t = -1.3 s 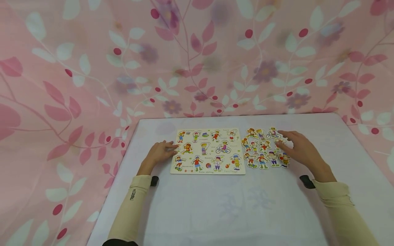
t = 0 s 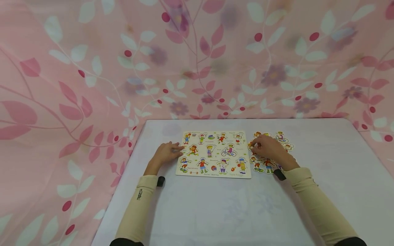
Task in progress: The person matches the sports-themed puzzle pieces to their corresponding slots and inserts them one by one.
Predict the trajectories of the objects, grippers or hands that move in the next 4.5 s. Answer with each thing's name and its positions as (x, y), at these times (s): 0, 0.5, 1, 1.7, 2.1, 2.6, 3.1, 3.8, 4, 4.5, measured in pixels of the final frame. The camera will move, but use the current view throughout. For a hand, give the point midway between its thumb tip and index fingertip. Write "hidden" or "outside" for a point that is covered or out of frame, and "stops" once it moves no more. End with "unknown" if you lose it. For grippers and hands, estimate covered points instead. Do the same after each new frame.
volleyball player puzzle piece: (252, 146) (252, 146) (239, 142) (197, 139) (187, 138) stops
right hand: (251, 149) (250, 148) (237, 143) (195, 139) (186, 138) (184, 139) (191, 138) (216, 143) (224, 146) (243, 151)

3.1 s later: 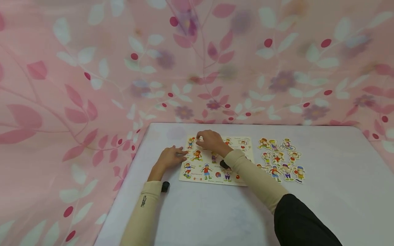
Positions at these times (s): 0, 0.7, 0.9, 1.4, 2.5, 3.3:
right hand: (195, 142) (221, 149) (230, 152) (249, 158) (267, 160) (260, 155)

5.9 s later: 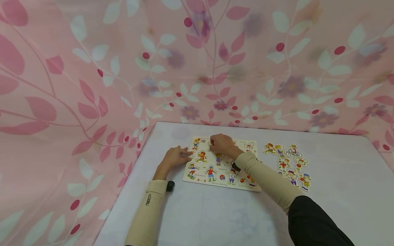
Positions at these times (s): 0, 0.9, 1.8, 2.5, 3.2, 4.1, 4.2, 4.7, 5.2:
red-shirted soccer player puzzle piece: (284, 163) (284, 163) hidden hidden (286, 163) (284, 163) (283, 162) (272, 157) (259, 151)
right hand: (210, 146) (223, 146) (253, 152) (269, 159) (282, 164) (285, 165) (284, 164) (273, 156) (259, 149)

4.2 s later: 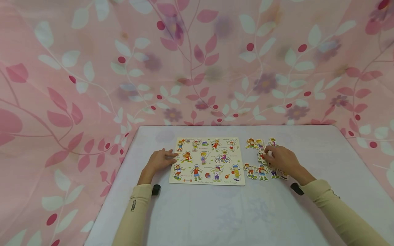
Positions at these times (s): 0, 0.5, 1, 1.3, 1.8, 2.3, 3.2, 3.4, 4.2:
red-shirted soccer player puzzle piece: (263, 156) (252, 151) (240, 147) (233, 145) (221, 145) (216, 145) stops
right hand: (264, 157) (254, 151) (240, 145) (233, 144) (221, 143) (215, 143) (215, 145) (215, 144) (230, 147)

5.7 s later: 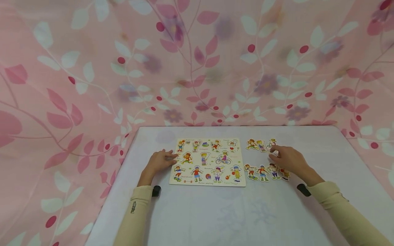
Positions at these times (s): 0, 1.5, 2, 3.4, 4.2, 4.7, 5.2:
child in red shorts puzzle piece: (276, 154) (277, 155) (265, 149) (233, 145) stops
right hand: (270, 156) (277, 154) (264, 149) (234, 144) (230, 147) (234, 144) (239, 145)

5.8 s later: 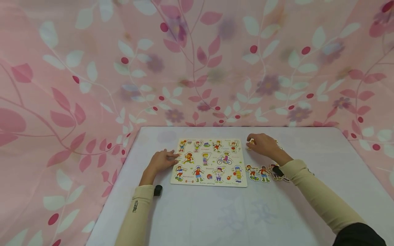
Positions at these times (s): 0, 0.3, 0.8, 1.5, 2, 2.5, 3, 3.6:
orange-clad runner puzzle piece: (252, 143) (253, 144) (253, 145) (241, 148) (221, 153) (200, 155) (189, 157) (188, 157)
right hand: (247, 144) (250, 145) (253, 146) (242, 148) (220, 155) (200, 157) (189, 157) (187, 159)

